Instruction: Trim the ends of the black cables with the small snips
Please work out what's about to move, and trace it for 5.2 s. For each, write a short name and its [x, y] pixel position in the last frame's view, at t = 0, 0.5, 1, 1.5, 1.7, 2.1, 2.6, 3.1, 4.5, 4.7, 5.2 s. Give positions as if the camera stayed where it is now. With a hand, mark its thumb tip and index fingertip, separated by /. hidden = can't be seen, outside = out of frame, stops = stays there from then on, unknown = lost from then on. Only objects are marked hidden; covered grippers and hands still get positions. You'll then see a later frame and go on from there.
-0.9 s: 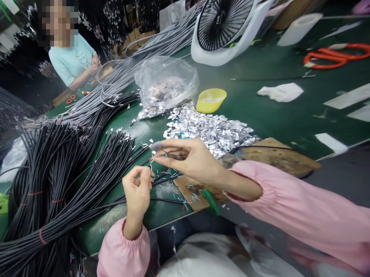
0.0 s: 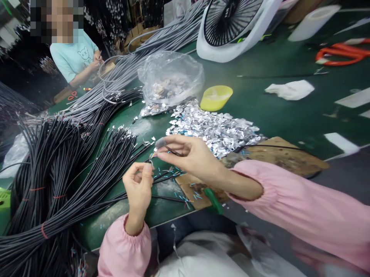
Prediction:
small dark snips: [175, 152] [178, 154] [178, 144] [179, 148] [177, 159] [183, 156] [196, 137] [194, 139] [175, 157] [173, 160] [176, 163]
black cable: [149, 162] [149, 162] [153, 163] [154, 163] [154, 162] [142, 158] [154, 179] hidden hidden hidden hidden
black cable: hidden hidden hidden hidden hidden hidden hidden [149, 152] [146, 162] stops
left hand: [152, 163]/[152, 171] [152, 163]/[152, 171] [155, 163]/[155, 172] [157, 164]/[153, 172] [156, 163]/[152, 174] [144, 159]/[145, 161] [145, 164]/[149, 163] [154, 157]/[154, 153] [144, 162]/[152, 165] [149, 163]/[152, 165] [149, 162]/[153, 167]
right hand: [156, 154]/[155, 147] [159, 156]/[157, 150] [156, 153]/[155, 152] [155, 157]/[154, 156] [160, 157]/[153, 150] [166, 156]/[154, 148] [174, 135]/[161, 134] [173, 140]/[158, 137] [158, 156]/[152, 152] [157, 159]/[151, 159] [158, 160]/[154, 158]

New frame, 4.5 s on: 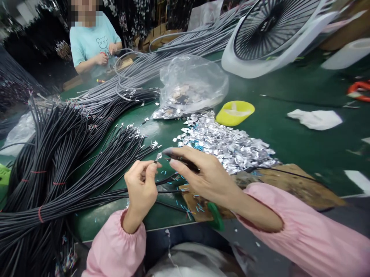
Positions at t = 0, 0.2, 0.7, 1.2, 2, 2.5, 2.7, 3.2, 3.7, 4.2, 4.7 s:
small dark snips: [186, 163] [185, 166] [187, 169] [195, 163] [199, 152] [191, 159] [199, 149] [190, 167] [187, 168] stops
black cable: [154, 163] [156, 163] [156, 164] [157, 169] [159, 175] [164, 173] [156, 171] [158, 167] [155, 173] [150, 173] [150, 173]
left hand: [152, 163]/[159, 167] [157, 165]/[159, 167] [157, 164]/[160, 169] [166, 168]/[163, 166] [168, 174]/[168, 178] [165, 170]/[166, 185] [162, 169]/[164, 178] [164, 168]/[163, 168] [155, 169]/[159, 175] [150, 169]/[154, 175] [149, 169]/[154, 175]
right hand: [169, 159]/[162, 154] [168, 162]/[160, 161] [169, 163]/[163, 160] [170, 161]/[169, 169] [173, 156]/[171, 164] [170, 157]/[174, 163] [178, 147]/[177, 146] [173, 163]/[169, 166] [161, 168]/[173, 179] [166, 164]/[157, 169] [166, 164]/[157, 171]

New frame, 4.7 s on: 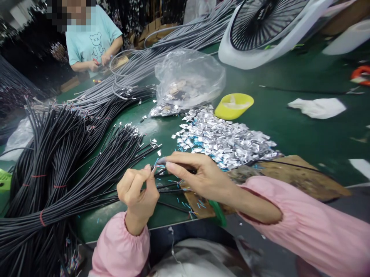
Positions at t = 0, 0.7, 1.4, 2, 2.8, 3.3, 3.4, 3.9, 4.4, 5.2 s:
small dark snips: [185, 167] [189, 164] [186, 154] [196, 156] [183, 167] [186, 168] [186, 168] [187, 167] [189, 166] [182, 157]
black cable: [150, 172] [153, 172] [158, 173] [150, 174] [144, 170] [148, 171] [148, 172] [148, 171] [146, 173] [161, 173]
left hand: [148, 168]/[153, 175] [157, 167]/[162, 178] [160, 167]/[164, 180] [158, 167]/[160, 172] [147, 166]/[146, 176] [149, 168]/[150, 176] [149, 168]/[150, 176] [149, 168]/[151, 177] [148, 166]/[156, 173] [157, 171]/[161, 181]
right hand: [164, 163]/[156, 170] [165, 161]/[167, 163] [170, 159]/[174, 165] [172, 151]/[176, 158] [163, 164]/[153, 163] [165, 163]/[155, 167] [164, 163]/[155, 168] [166, 163]/[155, 167] [168, 159]/[160, 163] [160, 162]/[169, 165]

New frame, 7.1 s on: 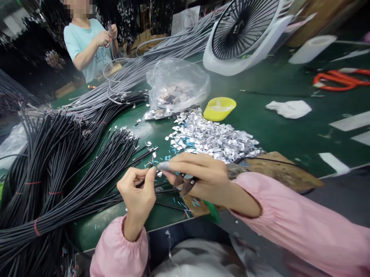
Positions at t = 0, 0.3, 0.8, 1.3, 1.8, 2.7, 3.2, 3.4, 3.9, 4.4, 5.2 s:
small dark snips: [186, 184] [184, 165] [185, 157] [184, 159] [180, 161] [191, 147] [186, 154] [184, 155] [179, 164] [180, 165] [188, 151]
black cable: hidden hidden hidden hidden hidden [143, 160] [152, 163] [152, 164] [148, 165] [151, 164] [151, 177]
left hand: [153, 168]/[151, 177] [153, 169]/[151, 177] [156, 171]/[156, 177] [153, 168]/[154, 177] [158, 169]/[155, 177] [138, 165]/[142, 165] [159, 167]/[157, 160] [158, 165]/[161, 154] [151, 164]/[150, 167] [152, 162]/[155, 168] [159, 174]/[160, 183]
right hand: [167, 168]/[159, 172] [161, 165]/[159, 166] [165, 159]/[166, 168] [164, 160]/[164, 165] [165, 167]/[167, 173] [176, 146]/[178, 166] [167, 153]/[165, 153] [166, 155]/[165, 158] [161, 161]/[152, 162] [162, 161]/[154, 164] [162, 157]/[161, 164]

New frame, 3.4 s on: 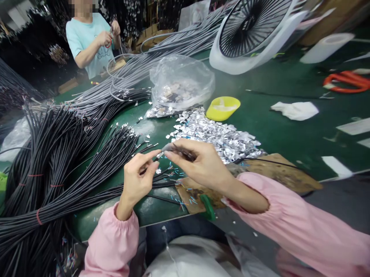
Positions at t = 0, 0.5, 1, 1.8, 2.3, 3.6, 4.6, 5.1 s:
small dark snips: [184, 153] [177, 162] [179, 162] [187, 149] [190, 144] [176, 147] [177, 162] [179, 163]
black cable: [151, 161] [147, 161] [150, 160] [150, 173] [153, 170] [152, 170] [145, 166] [147, 163]
left hand: [157, 162]/[161, 151] [150, 161]/[149, 164] [151, 158]/[154, 165] [158, 170]/[159, 179] [159, 166]/[159, 181] [157, 169]/[156, 172] [145, 165]/[146, 166] [146, 161]/[152, 175]
right hand: [165, 152]/[164, 155] [161, 158]/[151, 158] [161, 157]/[154, 160] [162, 154]/[161, 161] [167, 146]/[169, 152] [156, 161]/[163, 164] [159, 159]/[152, 165] [162, 159]/[154, 163]

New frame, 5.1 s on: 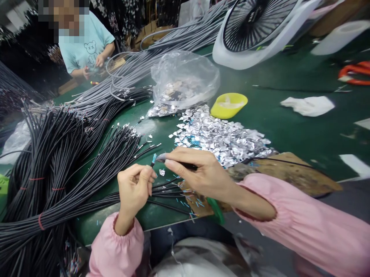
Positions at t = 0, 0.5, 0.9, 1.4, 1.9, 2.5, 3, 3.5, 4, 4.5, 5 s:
small dark snips: [185, 165] [181, 152] [185, 158] [181, 149] [190, 152] [185, 155] [190, 154] [178, 188] [187, 154] [187, 159] [184, 165]
black cable: [151, 165] [160, 169] [162, 167] [157, 168] [157, 164] [159, 166] [159, 166] [156, 168] stops
left hand: [150, 164]/[156, 178] [163, 168]/[164, 172] [162, 166]/[164, 181] [162, 168]/[164, 175] [160, 166]/[162, 172] [162, 167]/[165, 175] [162, 167]/[165, 176] [160, 162]/[160, 176] [159, 166]/[159, 174] [161, 167]/[160, 175] [160, 167]/[158, 173]
right hand: [166, 161]/[158, 166] [164, 158]/[170, 167] [173, 154]/[173, 161] [159, 158]/[170, 166] [173, 148]/[173, 155] [167, 158]/[166, 164] [167, 159]/[164, 161] [171, 172]/[160, 177] [164, 161]/[161, 165] [165, 162]/[163, 169] [169, 161]/[165, 165]

